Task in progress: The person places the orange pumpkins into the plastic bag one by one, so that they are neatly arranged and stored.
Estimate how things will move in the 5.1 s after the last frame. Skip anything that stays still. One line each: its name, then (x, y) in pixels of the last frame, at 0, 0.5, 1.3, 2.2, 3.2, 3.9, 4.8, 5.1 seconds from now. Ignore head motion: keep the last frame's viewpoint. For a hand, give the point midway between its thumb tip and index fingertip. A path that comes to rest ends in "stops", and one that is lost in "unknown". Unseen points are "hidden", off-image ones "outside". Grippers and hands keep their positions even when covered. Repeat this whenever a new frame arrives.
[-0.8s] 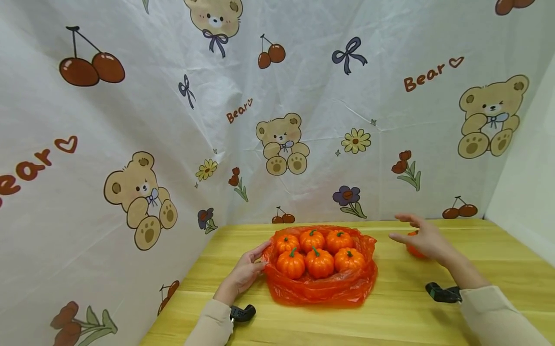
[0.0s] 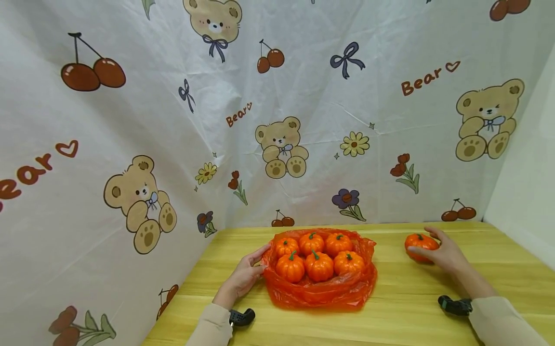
small orange pumpkin: (421, 248) (422, 246) (420, 244) (382, 234) (333, 255) (323, 268) (316, 279) (314, 281)
right hand: (424, 238) (426, 244) (425, 241) (383, 234) (333, 256) (324, 270) (318, 277) (319, 279)

